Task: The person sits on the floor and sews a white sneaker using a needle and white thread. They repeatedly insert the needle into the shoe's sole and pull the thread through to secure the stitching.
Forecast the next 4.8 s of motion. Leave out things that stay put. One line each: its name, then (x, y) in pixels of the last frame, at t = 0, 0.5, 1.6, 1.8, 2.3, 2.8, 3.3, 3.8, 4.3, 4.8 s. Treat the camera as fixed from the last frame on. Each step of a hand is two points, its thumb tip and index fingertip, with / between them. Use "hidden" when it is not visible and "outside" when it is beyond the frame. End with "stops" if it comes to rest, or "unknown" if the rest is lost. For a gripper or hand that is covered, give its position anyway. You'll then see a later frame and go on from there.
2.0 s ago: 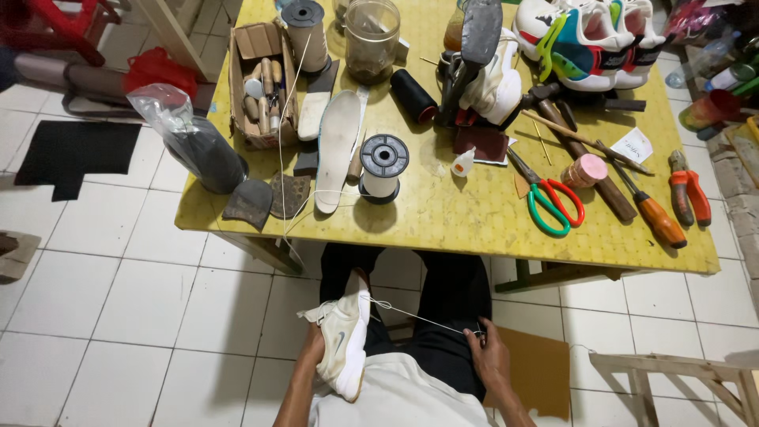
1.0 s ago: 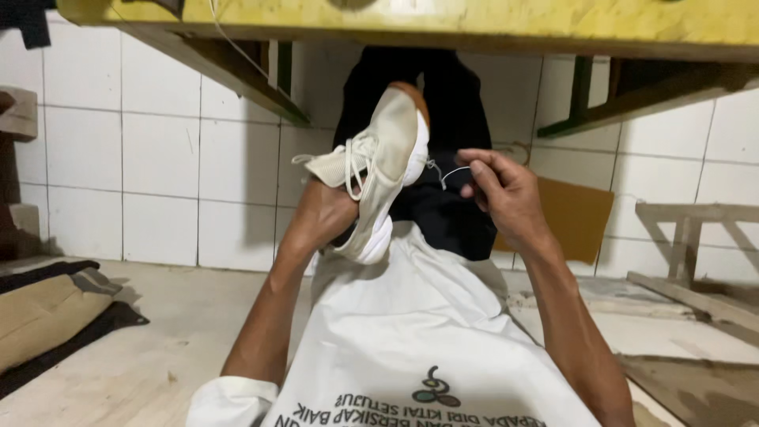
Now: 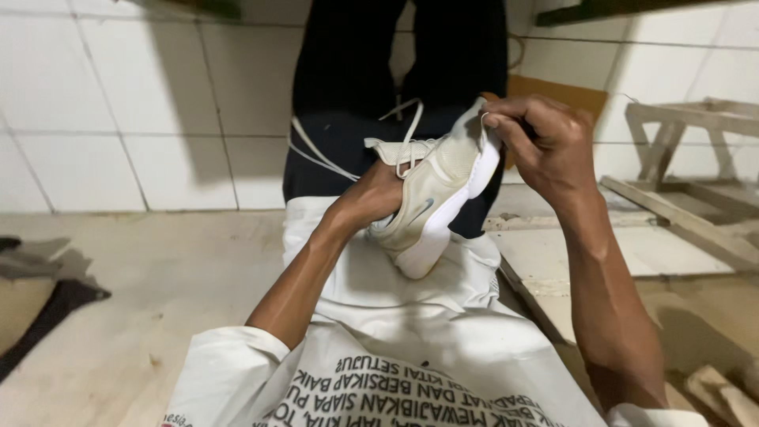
white sneaker: (436, 190) (422, 193) (419, 199) (420, 198) (439, 188) (404, 201) (431, 196) stops
white sewing thread: (484, 125) (467, 113) (462, 133) (461, 133) (489, 135) (466, 162) (501, 197) (494, 194) stops
left hand: (452, 179)/(456, 170) (340, 210)/(359, 203) (265, 188)/(268, 206) (267, 186)/(271, 202) (441, 220)/(433, 214) (415, 205)/(405, 201) (460, 218)/(449, 192) (438, 222)/(444, 205) (441, 221)/(438, 219) (441, 224)/(446, 207)
right hand: (487, 118)/(483, 113) (477, 107)/(475, 101) (471, 118)/(466, 115) (468, 116)/(465, 114) (509, 118)/(509, 118) (477, 159)/(475, 157) (528, 203)/(527, 204) (531, 221)/(528, 188) (497, 234)/(495, 201) (501, 224)/(486, 204)

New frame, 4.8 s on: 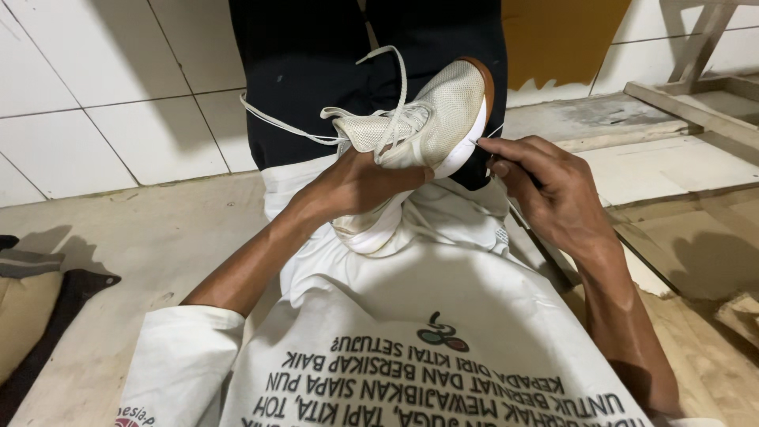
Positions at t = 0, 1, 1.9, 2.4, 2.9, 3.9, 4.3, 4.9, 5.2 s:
white sneaker: (413, 145) (417, 146) (413, 152) (403, 151) (376, 151) (375, 119) (375, 132) (383, 153) (388, 149)
stitching awl with dark handle: (512, 166) (516, 170) (488, 165) (497, 159) hidden hidden hidden hidden hidden
white sewing thread: (495, 132) (495, 132) hidden hidden hidden (298, 123) (233, 124) (257, 140) (269, 132)
left hand: (430, 179)/(435, 156) (427, 187)/(430, 160) (424, 188)/(425, 180) (443, 188)/(430, 133) (344, 156)/(366, 168) (289, 141)/(296, 153) (351, 155)/(357, 156) (408, 142)/(403, 116) (419, 142)/(426, 119)
right hand: (503, 169)/(483, 146) (496, 175)/(491, 163) (471, 161)/(471, 161) (471, 161)/(472, 154) (446, 120)/(449, 113) (443, 83)/(443, 78) (447, 81)/(447, 77) (453, 135)/(457, 141) (460, 122)/(462, 128)

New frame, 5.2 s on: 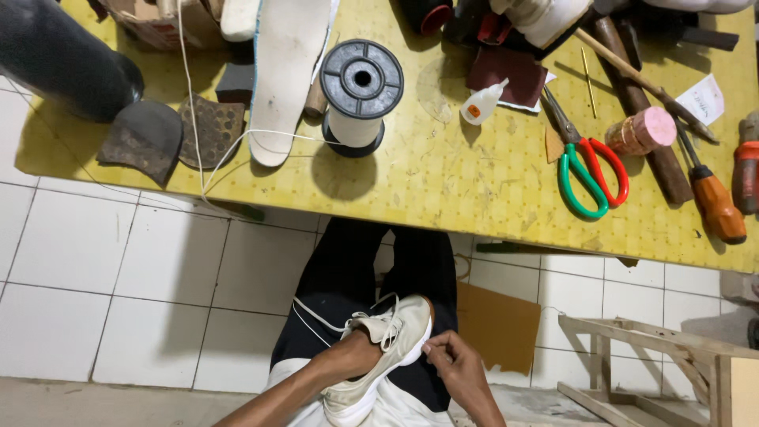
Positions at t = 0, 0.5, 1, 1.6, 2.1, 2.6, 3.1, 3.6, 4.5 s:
white sneaker: (382, 356) (382, 355) (386, 355) (386, 355) (385, 357) (386, 356) (387, 353) (396, 334) (397, 331)
white sewing thread: (311, 329) (313, 328) (313, 326) (311, 326) (312, 330) (313, 328) (315, 325) (320, 317) (435, 330)
left hand: (403, 352)/(407, 343) (402, 351)/(408, 348) (398, 354)/(402, 354) (401, 352)/(403, 357) (408, 354)/(411, 336) (401, 356)/(414, 338) (411, 349)/(421, 325) (394, 356)/(389, 356) (385, 336)/(390, 335)
right hand: (427, 353)/(428, 358) (426, 350)/(427, 354) (429, 350)/(429, 354) (428, 352)/(431, 357) (425, 350)/(434, 307) (425, 350)/(434, 303) (429, 354)/(440, 310) (436, 349)/(447, 316) (438, 340)/(442, 316)

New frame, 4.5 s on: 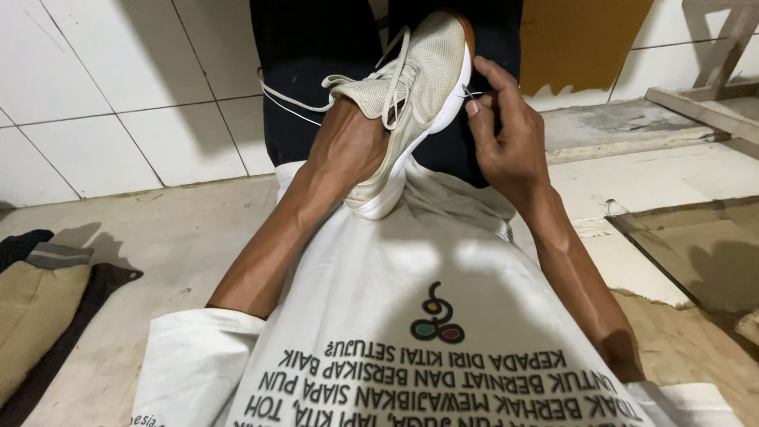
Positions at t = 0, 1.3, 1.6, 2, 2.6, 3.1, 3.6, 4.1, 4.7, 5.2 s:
white sneaker: (409, 109) (429, 96) (429, 94) (425, 97) (409, 104) (373, 117) (338, 115) (336, 121) (332, 126) (355, 117)
stitching awl with dark handle: (489, 104) (557, 112) (563, 133) (523, 95) (566, 148) (510, 127) (482, 110) (480, 89) (503, 66) (453, 87)
white sewing thread: (471, 94) (502, 87) (501, 81) (495, 83) (492, 81) (446, 97) (469, 42) (493, 47) (495, 52) (448, 56)
left hand: (391, 121)/(398, 117) (407, 101)/(416, 85) (405, 101)/(414, 87) (403, 114)/(409, 98) (404, 113)/(402, 103) (358, 143)/(360, 138) (313, 90)/(318, 76) (326, 91)/(300, 52) (322, 92)/(319, 76) (354, 111)/(350, 80)
right hand: (475, 112)/(482, 69) (534, 109)/(562, 57) (539, 134)/(544, 102) (496, 93)/(495, 73) (521, 156)/(542, 177) (480, 131)/(482, 122) (552, 56)/(462, 56) (527, 57)/(457, 54) (473, 80)/(503, 96) (429, 101)/(423, 85)

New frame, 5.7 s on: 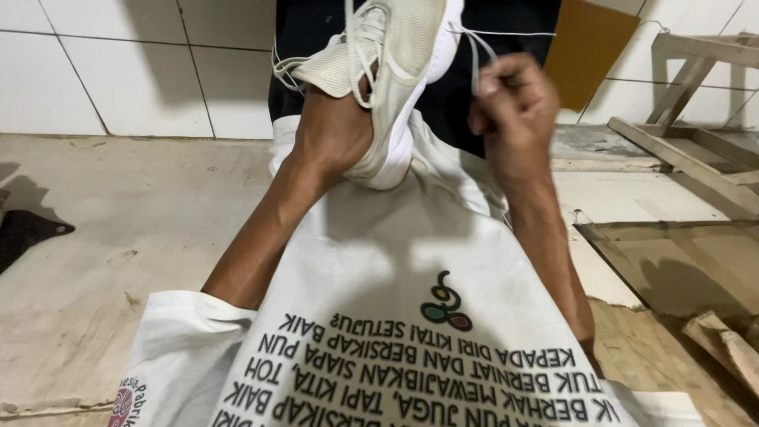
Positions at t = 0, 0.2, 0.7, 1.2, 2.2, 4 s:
white sneaker: (391, 77) (408, 79) (428, 68) (424, 85) (400, 82) (396, 114)
stitching awl with dark handle: (544, 73) (569, 78) (575, 122) (589, 101) (602, 81) (671, 94)
white sewing thread: (479, 50) (531, 50) (513, 82) (523, 88) (530, 65) (496, 100)
left hand: (405, 88)/(383, 24) (397, 90)/(413, 75) (427, 96)/(429, 79) (408, 94)/(413, 83) (386, 74)/(400, 76) (316, 39)/(341, 55)
right hand: (482, 88)/(488, 87) (581, 80)/(574, 79) (554, 111)/(534, 107) (559, 89)/(558, 98) (560, 54)/(567, 60) (638, 88)/(649, 80)

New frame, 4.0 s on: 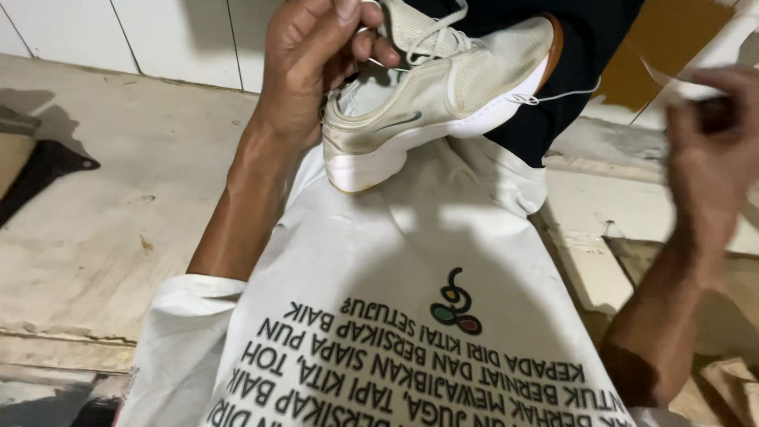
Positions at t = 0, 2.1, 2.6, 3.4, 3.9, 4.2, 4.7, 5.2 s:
white sneaker: (429, 101) (433, 107) (466, 117) (476, 129) (477, 128) (475, 125) (473, 126) (466, 110)
stitching awl with dark handle: (707, 111) (568, 108) (576, 153) (567, 176) (555, 176) (555, 174) (562, 180) (573, 152)
white sewing thread: (540, 97) (532, 88) (538, 127) (555, 134) stops
left hand: (355, 7)/(377, 29) (366, 22)/(373, 25) (506, 181)/(503, 143) (524, 182)/(510, 143) (518, 185)/(505, 143) (515, 187)/(501, 143) (493, 201)/(490, 146) (491, 191)/(509, 103)
right hand: (672, 102)/(686, 95) (535, 90)/(545, 100) (550, 137)/(559, 143) (562, 185)/(564, 150) (548, 183)/(546, 150) (546, 181)/(541, 149) (539, 184)/(543, 159) (545, 152)/(539, 148)

